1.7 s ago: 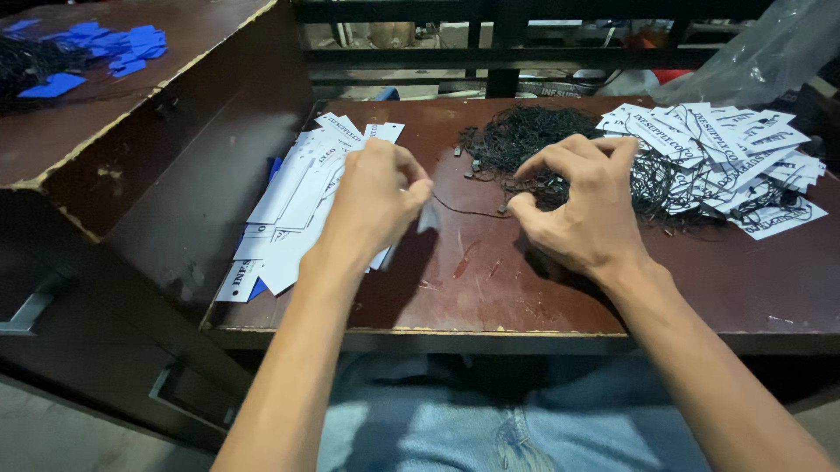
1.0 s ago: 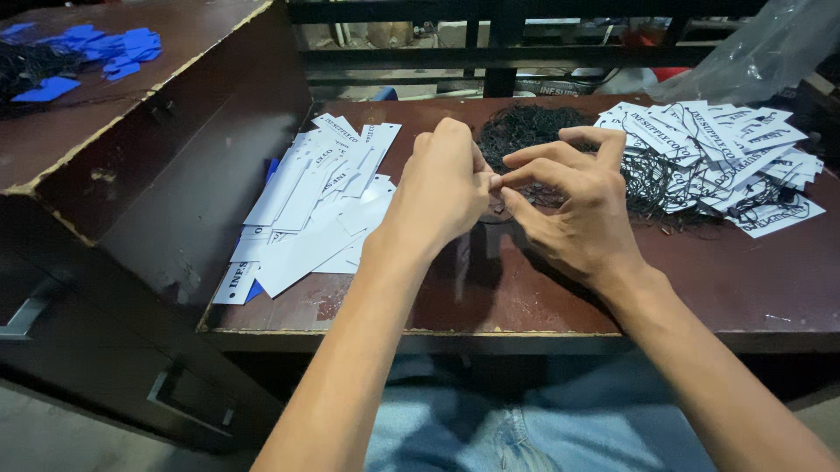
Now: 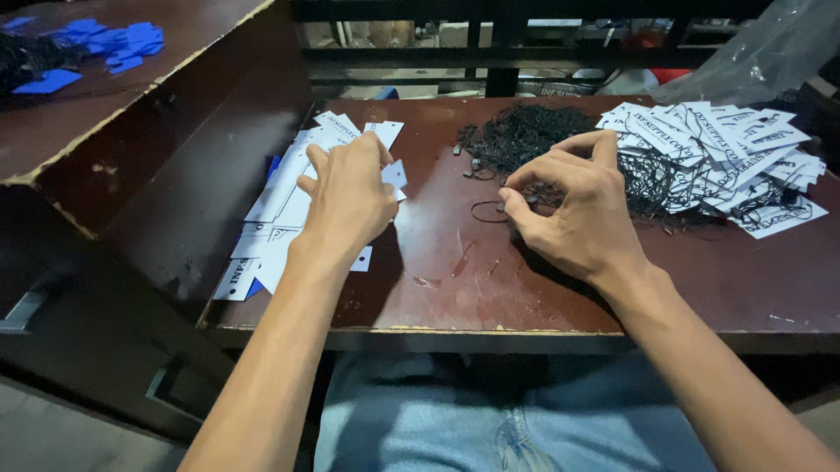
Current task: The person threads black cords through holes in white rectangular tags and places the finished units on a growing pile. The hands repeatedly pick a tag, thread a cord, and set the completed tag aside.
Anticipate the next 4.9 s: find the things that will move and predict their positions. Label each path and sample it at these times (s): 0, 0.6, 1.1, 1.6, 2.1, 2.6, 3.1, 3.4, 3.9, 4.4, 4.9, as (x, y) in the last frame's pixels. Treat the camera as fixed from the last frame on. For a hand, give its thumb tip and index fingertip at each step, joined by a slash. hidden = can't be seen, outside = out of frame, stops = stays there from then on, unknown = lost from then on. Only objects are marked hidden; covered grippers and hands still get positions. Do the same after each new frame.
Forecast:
white printed rectangular tag: (387, 180) (363, 176) (418, 176) (488, 175) (501, 177) (504, 177) (502, 190) (488, 209) (490, 195) (502, 213) (505, 210)
thin black cord: (479, 215) (478, 215) (477, 216) (487, 218) (499, 218) (506, 213) (514, 203) (518, 201) (508, 197) (507, 193) (506, 188)
left hand: (379, 199)/(381, 170) (371, 187)/(359, 161) (357, 140)/(357, 143) (517, 188)/(481, 187) (523, 181)/(507, 179) (526, 185)/(510, 167) (510, 170)/(508, 153) (509, 163)/(512, 157) (482, 159)/(487, 145) (500, 167)/(500, 161) (509, 161)/(500, 154)
right hand: (508, 198)/(509, 195) (508, 199)/(509, 194) (507, 196)/(508, 201) (506, 188)/(514, 195) (518, 181)/(515, 177) (520, 176)/(518, 173) (526, 171)/(523, 173) (526, 166)/(518, 165) (509, 174)/(516, 150) (510, 174)/(508, 157) (515, 171)/(513, 168)

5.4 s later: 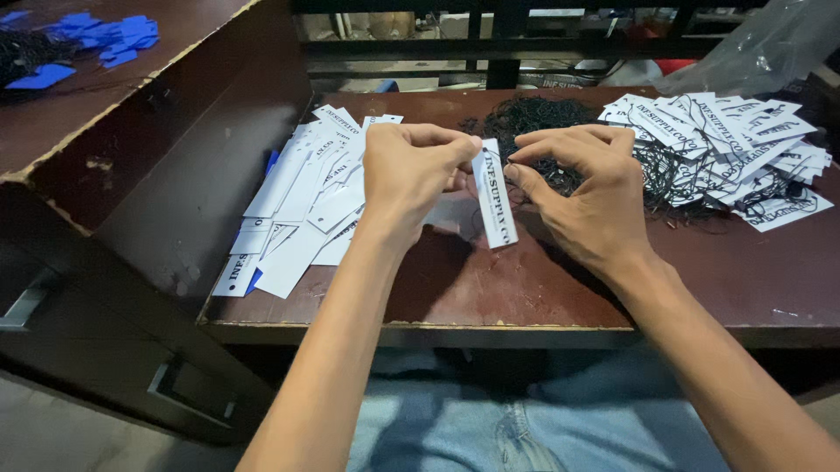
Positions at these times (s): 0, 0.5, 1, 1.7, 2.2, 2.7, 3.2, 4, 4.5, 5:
white printed rectangular tag: (493, 193) (456, 170) (424, 158) (392, 138) (401, 184) (442, 184) (523, 152) (713, 129) (715, 113) (714, 118)
thin black cord: (507, 177) (480, 157) (469, 158) (458, 168) (439, 227) (432, 232) (495, 239) hidden hidden hidden
left hand: (475, 154)/(480, 146) (423, 143)/(430, 143) (398, 134)/(402, 127) (351, 118)/(340, 131) (348, 163)/(363, 176) (393, 172)/(406, 181) (385, 204)/(375, 197) (371, 200)/(368, 197) (356, 191)/(358, 181) (361, 201)/(348, 193)
right hand: (512, 163)/(514, 163) (519, 171)/(522, 172) (515, 174)/(521, 176) (517, 189)/(523, 195) (527, 223)/(533, 233) (478, 217)/(472, 188) (560, 182)/(560, 161) (696, 143)/(734, 145) (679, 139)/(708, 134) (569, 178)/(575, 179)

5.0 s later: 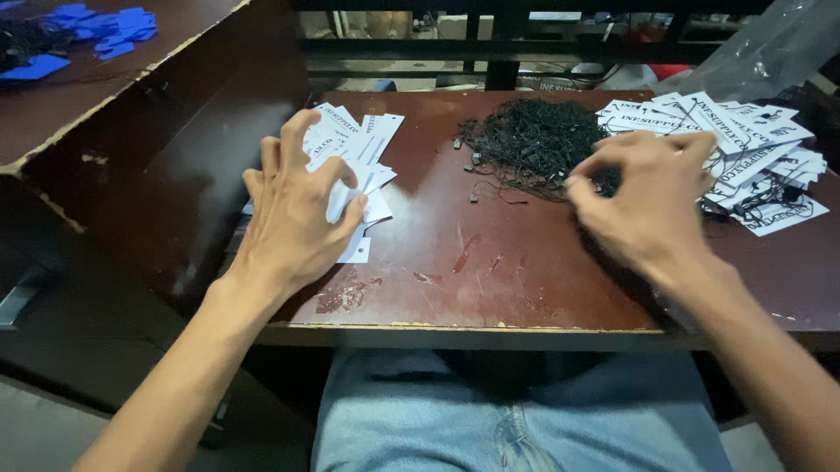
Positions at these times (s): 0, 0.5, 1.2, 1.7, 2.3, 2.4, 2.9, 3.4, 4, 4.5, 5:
white printed rectangular tag: hidden hidden hidden hidden (361, 180) (361, 179) (429, 152) (442, 156) (456, 184) (454, 207) (458, 205)
thin black cord: hidden (511, 200) (480, 213) (469, 210) (488, 203) (488, 204) (490, 201) (492, 207) (514, 223) (510, 215) (501, 221)
left hand: (361, 200)/(348, 192) (403, 186)/(394, 178) (471, 216)/(478, 205) (461, 199)/(460, 193) (336, 211)/(318, 220) (329, 213)/(322, 219) (431, 169)/(443, 174) (452, 168)/(456, 160) (462, 191)/(399, 127) (479, 221)/(470, 206) (485, 222)/(481, 197)
right hand: (570, 179)/(575, 181) (520, 203)/(523, 215) (492, 197)/(485, 207) (477, 208)/(468, 198) (491, 211)/(489, 221) (490, 212)/(486, 217) (488, 209)/(486, 225) (488, 216)/(488, 233) (511, 180)/(501, 179) (507, 179)/(506, 162) (495, 201)/(482, 191)

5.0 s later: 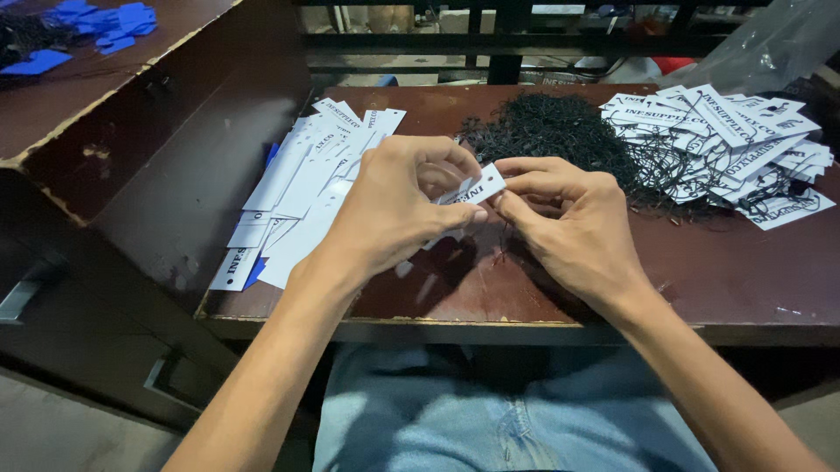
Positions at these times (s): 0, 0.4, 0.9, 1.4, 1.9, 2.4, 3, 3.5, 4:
white printed rectangular tag: (459, 201) (462, 204) (464, 209) (437, 197) (363, 170) (335, 163) (349, 156) (368, 161) (378, 141)
thin black cord: (503, 216) (500, 217) (501, 213) (488, 190) (444, 174) (433, 177) (438, 177) (440, 200) (445, 200)
left hand: (487, 218)/(482, 192) (483, 220)/(482, 197) (464, 228)/(497, 195) (438, 219)/(453, 183) (378, 194)/(377, 152) (355, 186)/(348, 143) (358, 172)/(326, 151) (398, 159)/(340, 138) (386, 136)/(371, 144)
right hand: (497, 196)/(484, 186) (501, 205)/(487, 196) (499, 191)/(495, 207) (501, 190)/(497, 190) (495, 195)/(497, 198) (492, 196)/(495, 197) (492, 196)/(494, 198) (489, 204)/(488, 216) (482, 226)/(483, 237)

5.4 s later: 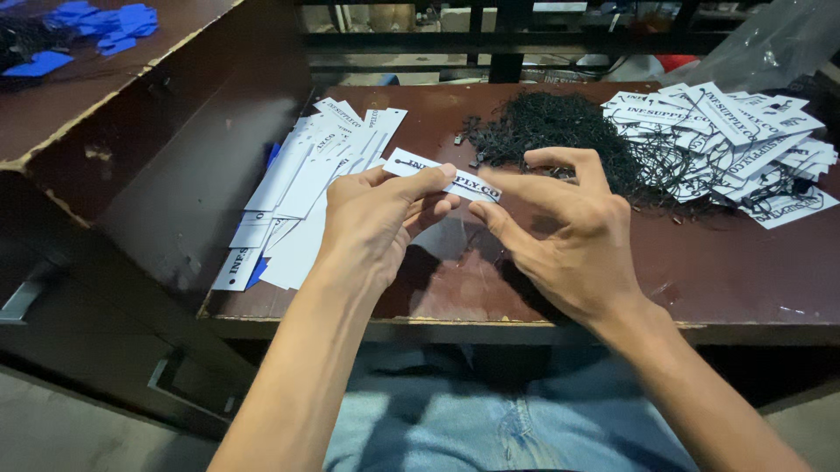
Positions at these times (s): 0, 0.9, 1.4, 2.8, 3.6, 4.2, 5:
white printed rectangular tag: (442, 177) (626, 132) (769, 124) (754, 117) stops
white printed rectangular tag: hidden hidden hidden hidden hidden (400, 195) (391, 212)
left hand: (453, 172)/(408, 170) (414, 197)/(408, 196) (411, 213)/(408, 209) (362, 180)/(323, 147) (356, 147)/(367, 144) (402, 163)/(416, 153) (480, 191)/(477, 190)
right hand: (485, 207)/(483, 174) (655, 162)/(673, 141) (751, 133)/(783, 139) (556, 193)/(550, 185) (550, 205)/(542, 200) (563, 204)/(559, 200) (558, 205)/(558, 197)

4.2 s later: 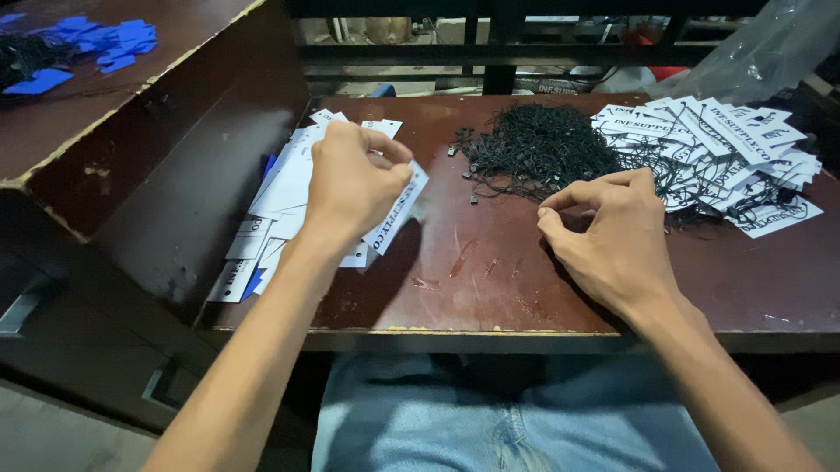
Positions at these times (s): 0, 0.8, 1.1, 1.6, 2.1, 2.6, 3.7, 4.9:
white printed rectangular tag: (395, 207) (387, 224) (387, 224) (387, 224) (387, 224) (387, 224) (387, 224) hidden
thin black cord: (529, 201) (519, 199) (543, 201) (566, 245) (535, 274) (529, 265) (529, 258) (501, 236)
left hand: (397, 176)/(411, 166) (474, 203)/(471, 201) (528, 213)/(533, 215) (561, 305)/(536, 311) (465, 256)/(467, 272) (395, 205)/(397, 215) (338, 200)/(338, 191) (410, 203)/(381, 185)
right hand: (554, 216)/(551, 211) (550, 216)/(550, 209) (552, 205)/(530, 180) (557, 192)/(559, 176) (573, 175)/(587, 168) (593, 234)/(585, 218) (597, 233)/(601, 243) (537, 186)/(510, 179)

